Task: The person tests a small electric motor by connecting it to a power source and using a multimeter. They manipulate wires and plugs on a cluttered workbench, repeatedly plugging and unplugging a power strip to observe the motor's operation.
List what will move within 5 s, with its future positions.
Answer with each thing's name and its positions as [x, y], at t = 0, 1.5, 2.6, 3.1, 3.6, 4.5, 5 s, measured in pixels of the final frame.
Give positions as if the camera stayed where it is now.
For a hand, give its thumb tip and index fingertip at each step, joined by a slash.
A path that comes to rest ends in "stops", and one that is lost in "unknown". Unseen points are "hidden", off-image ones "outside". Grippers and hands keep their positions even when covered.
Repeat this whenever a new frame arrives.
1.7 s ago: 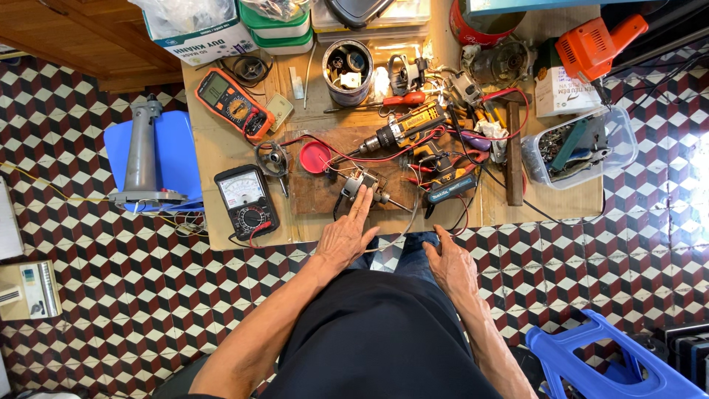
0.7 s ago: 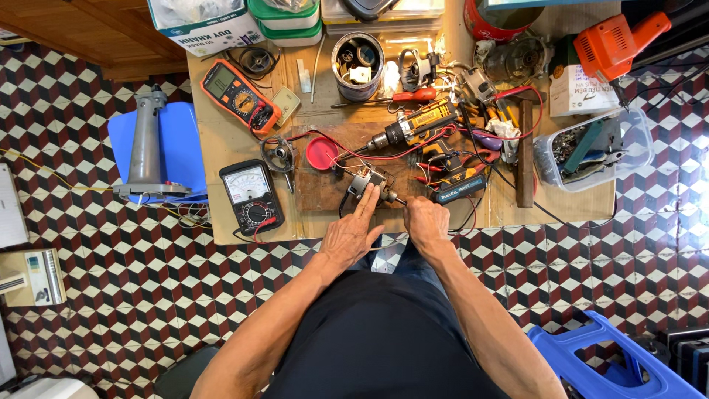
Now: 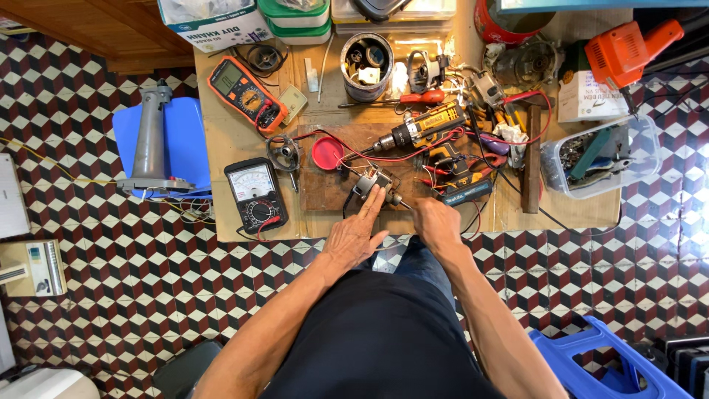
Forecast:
small electric motor with long shaft: [374, 185] [356, 174] [356, 174] [356, 174] [356, 174] [356, 174] hidden
left hand: [385, 234]/[379, 187] outside outside outside outside outside outside
right hand: [415, 209]/[417, 210] outside outside outside outside outside outside

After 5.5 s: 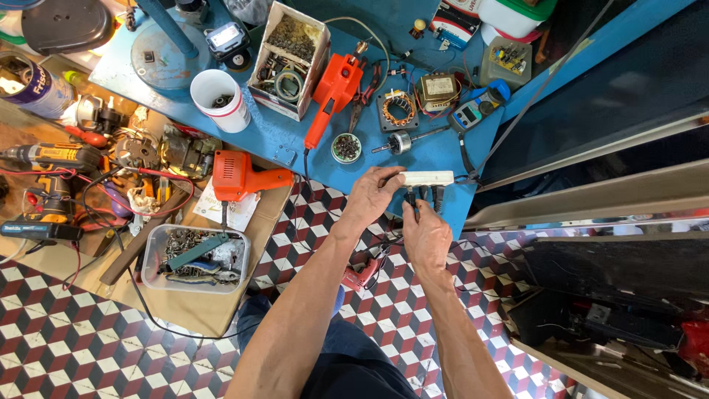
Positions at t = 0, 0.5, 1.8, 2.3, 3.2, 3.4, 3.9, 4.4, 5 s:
blue clamp meter: [479, 106] [479, 106] [479, 106] [479, 106] [477, 104] [474, 93] [480, 101] [448, 146] [386, 196]
black plug with long motor cord: [411, 198] [408, 196] [405, 185] [398, 199] [391, 141] [349, 132] [390, 98] [411, 42] [409, 69]
left hand: [402, 178]/[402, 170] [401, 178]/[403, 171] [413, 174]/[407, 158] [373, 185]/[375, 179] [397, 170]/[401, 152] [389, 162]/[389, 147] [382, 127]/[391, 122] [423, 34]/[408, 0] [363, 172]/[414, 183]
right hand: [406, 205]/[416, 201] [403, 203]/[412, 208] [404, 191]/[413, 193] [393, 206]/[399, 208] [467, 135]/[479, 129] [467, 94]/[486, 104] [463, 91]/[505, 96] [438, 147]/[499, 114] [455, 196]/[453, 187]

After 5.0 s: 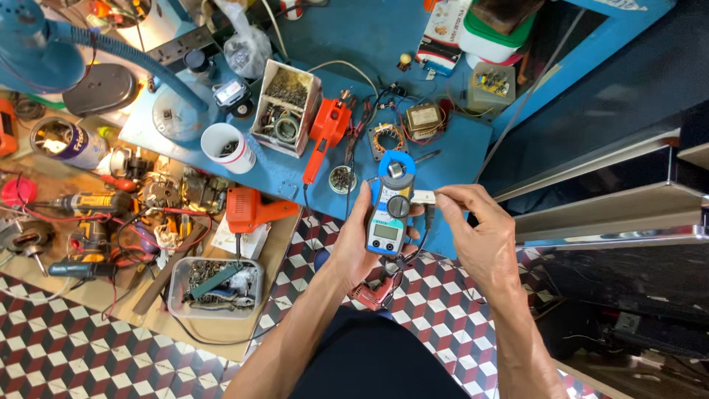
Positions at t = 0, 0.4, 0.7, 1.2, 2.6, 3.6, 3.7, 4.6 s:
blue clamp meter: [391, 205] [391, 235] [389, 247] [391, 248] [418, 232] [477, 249] stops
white power strip: [421, 197] [421, 197] [421, 197] [421, 197] [421, 197] [436, 179] [420, 181] hidden
left hand: [360, 186]/[408, 191] [364, 200]/[404, 227] [374, 208]/[408, 238] [385, 209]/[409, 239] [397, 218]/[419, 224] [447, 191]/[450, 174] [455, 189]/[454, 173] [455, 170]/[448, 168]
right hand: [442, 201]/[440, 193] [409, 243]/[403, 226] [406, 257]/[405, 244] [407, 261]/[411, 249] [406, 240]/[404, 227] [457, 250]/[455, 245] stops

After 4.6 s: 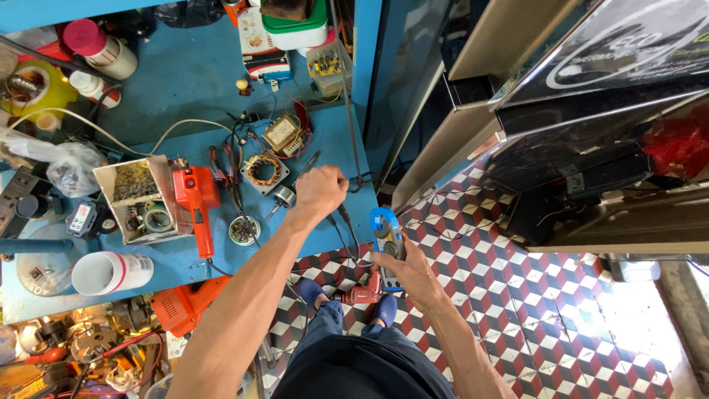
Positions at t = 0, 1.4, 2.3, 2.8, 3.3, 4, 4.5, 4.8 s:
blue clamp meter: [388, 246] [414, 233] [500, 352] [504, 347] [474, 325] [393, 196] [386, 211] [356, 215]
refrigerator door: [449, 150] [467, 184] [550, 264] [567, 273] [545, 256] [442, 122] [433, 127] [433, 127]
left hand: [343, 178]/[338, 179] [339, 199]/[338, 196] [335, 199]/[330, 194] [329, 201]/[323, 196] [327, 205]/[321, 200] [319, 204]/[315, 202] stops
right hand: [373, 253]/[374, 246] [424, 256]/[434, 220] [504, 385]/[514, 332] [508, 383]/[535, 326] [480, 355]/[491, 299] [414, 215]/[401, 192] [392, 236]/[394, 205] [347, 233]/[355, 219]

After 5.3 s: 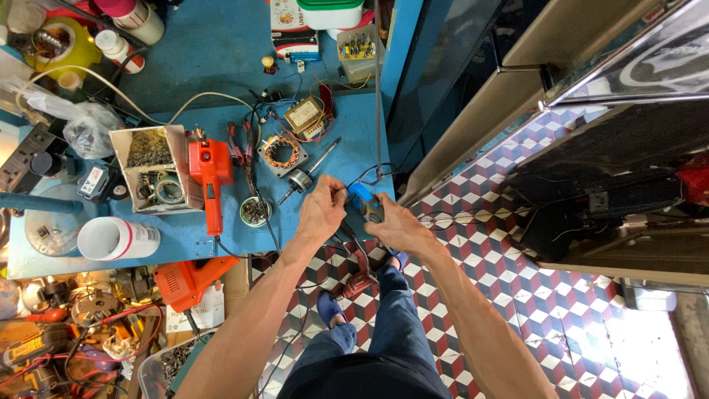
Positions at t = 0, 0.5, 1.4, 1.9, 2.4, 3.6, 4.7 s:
blue clamp meter: [367, 204] [377, 193] [390, 200] [379, 213] [375, 195] [378, 204] [378, 204]
white power strip: hidden [310, 199] [341, 207] [340, 226] [329, 182] [326, 188] [338, 181]
thick black plug with drill cord: [347, 229] [347, 229] [347, 229] [347, 229] [347, 229] [347, 229] [346, 199]
left hand: [343, 192]/[339, 189] [355, 162]/[351, 158] [318, 295]/[307, 275] [340, 249]/[323, 229] [313, 202]/[303, 180] [316, 305]/[317, 292] [334, 186]/[333, 178]
right hand: [370, 230]/[377, 202] [382, 203]/[393, 197] [391, 238]/[410, 203] [385, 246]/[401, 212] [362, 231]/[389, 200] [390, 305]/[395, 285] [347, 223]/[359, 222]

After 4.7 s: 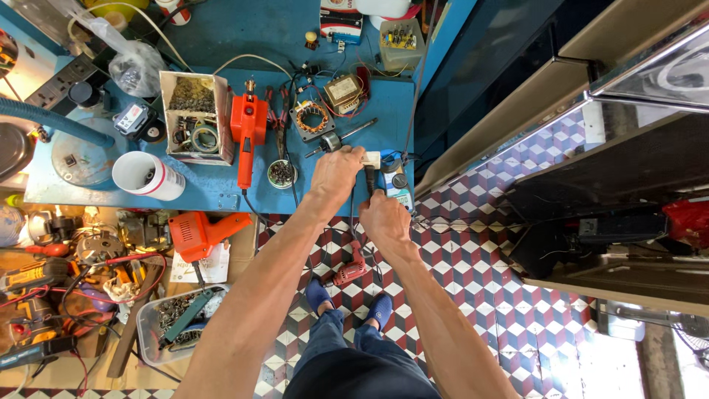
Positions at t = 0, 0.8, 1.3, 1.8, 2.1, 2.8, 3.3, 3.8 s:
thick black plug with drill cord: [370, 178] [366, 210] [411, 271] hidden hidden hidden hidden hidden
left hand: [360, 164]/[359, 156] [354, 171]/[355, 164] [354, 168]/[352, 153] [305, 231]/[294, 209] [328, 253]/[324, 230] [322, 280]/[316, 261] [222, 318]/[238, 298] outside
right hand: [367, 203]/[377, 204] [362, 240]/[369, 240] [401, 285]/[410, 268] [417, 293]/[428, 279] [404, 284]/[410, 272] [383, 236]/[408, 204] [256, 340]/[241, 298] [167, 372]/[184, 337]

